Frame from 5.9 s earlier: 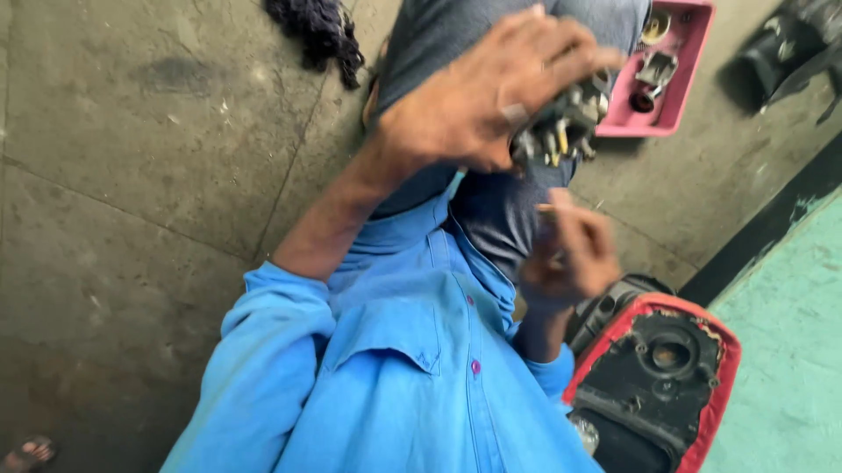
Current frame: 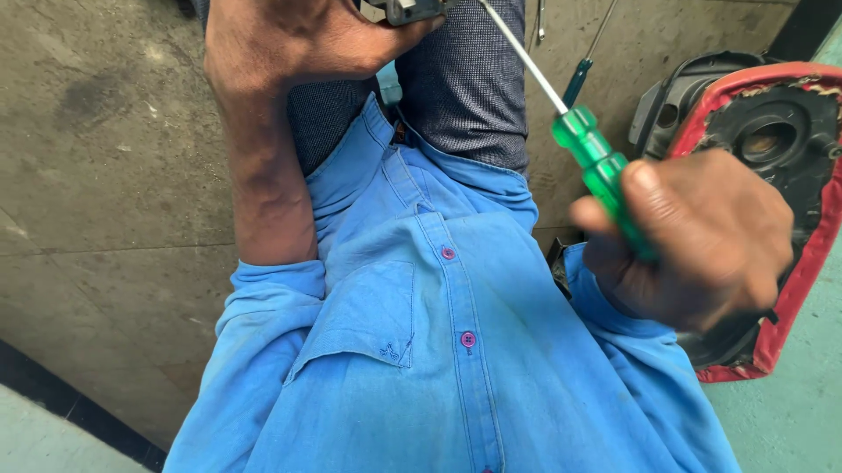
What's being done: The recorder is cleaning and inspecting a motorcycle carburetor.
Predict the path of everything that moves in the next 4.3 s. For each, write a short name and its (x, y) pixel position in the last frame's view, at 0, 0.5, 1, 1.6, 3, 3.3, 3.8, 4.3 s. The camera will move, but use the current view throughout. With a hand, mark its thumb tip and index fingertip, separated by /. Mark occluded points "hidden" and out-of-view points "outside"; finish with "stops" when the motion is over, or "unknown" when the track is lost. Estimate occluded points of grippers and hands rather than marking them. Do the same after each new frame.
metal carburetor body: hidden hidden hidden outside (364, 22) (365, 24) (364, 21) (355, 22)
bright green-handled screwdriver: (579, 134) (587, 121) (569, 134) (571, 97) (505, 176) (510, 169) (509, 164) (494, 172)
right hand: (562, 219)/(640, 176) (575, 213)/(658, 164) (560, 146)/(593, 98) (569, 142)/(600, 115) (512, 225)/(550, 194) (515, 232)/(559, 172) (524, 192)/(529, 184) (502, 227)/(524, 185)

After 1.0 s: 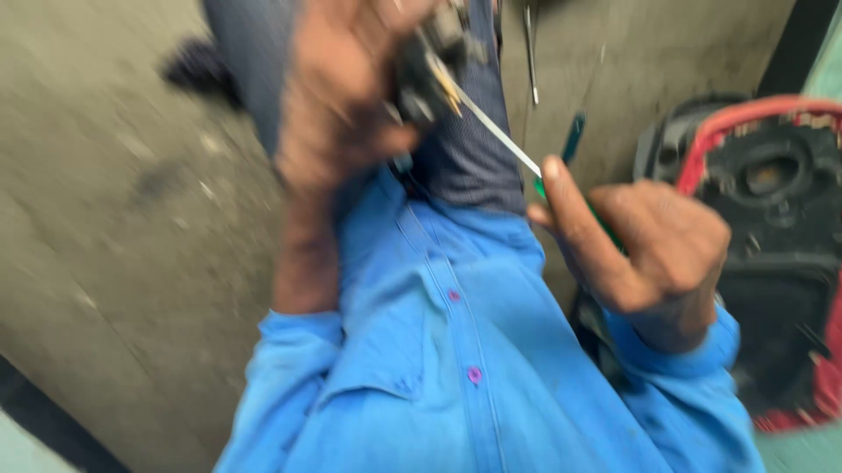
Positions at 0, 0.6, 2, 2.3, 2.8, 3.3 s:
metal carburetor body: hidden (429, 62) (391, 115) (392, 116) (391, 115) (385, 116)
bright green-handled screwdriver: (542, 184) (552, 158) (505, 221) (509, 215) (508, 211) (496, 218)
right hand: (538, 193)/(554, 158) (558, 192)/(576, 170) (516, 261)/(542, 232) (519, 267)/(549, 216) (525, 235)/(524, 225) (508, 263)/(521, 227)

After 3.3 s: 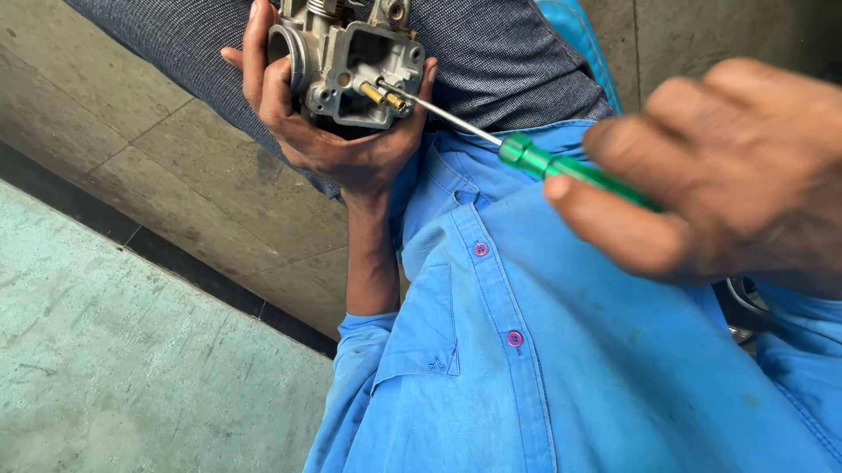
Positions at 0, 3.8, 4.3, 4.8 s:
metal carburetor body: (350, 63) hidden hidden outside
bright green-handled screwdriver: (521, 152) (417, 183) (315, 187) (223, 182)
right hand: (563, 207)/(553, 159) (402, 160)/(388, 167) (298, 167)/(268, 169) (277, 172)/(260, 219)

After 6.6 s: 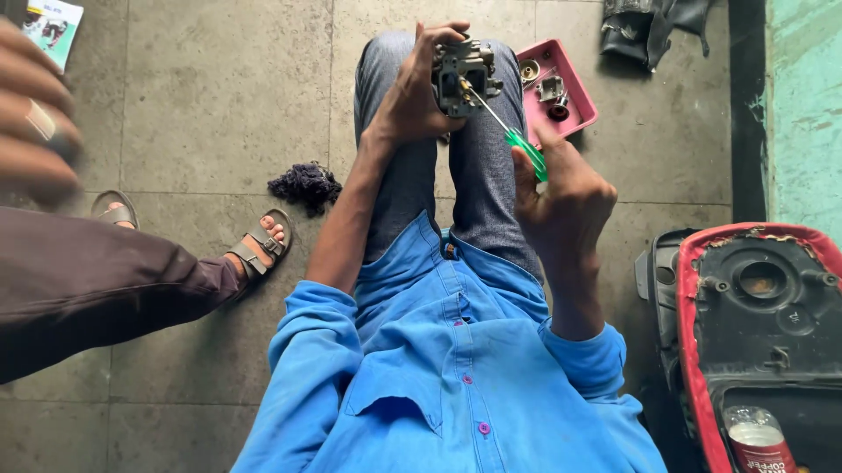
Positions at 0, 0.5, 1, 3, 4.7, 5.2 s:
bright green-handled screwdriver: (516, 139) (511, 142) (516, 123) (611, 164) (560, 207) (560, 207)
long dark teal-handled screwdriver: (572, 250) (572, 250) (572, 250) (572, 250) (572, 250) (600, 192)
right hand: (516, 147)/(536, 145) (501, 159)/(532, 153) (544, 150)/(521, 117) (587, 157)/(583, 138) (580, 231)/(592, 227) (601, 239)/(615, 235)

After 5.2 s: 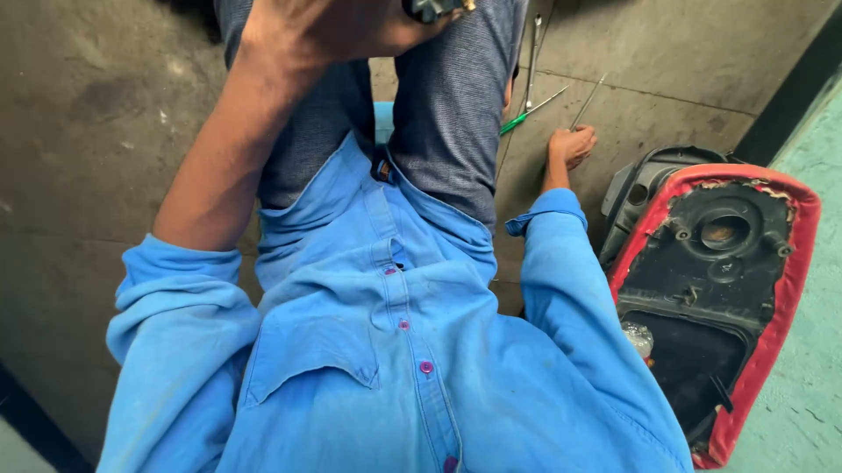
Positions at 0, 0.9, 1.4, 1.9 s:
long dark teal-handled screwdriver: (579, 116) (533, 211) (521, 209) (511, 215)
right hand: (567, 132)/(584, 131) (536, 246)/(571, 237) (534, 240)/(558, 229) (523, 245)/(548, 236)

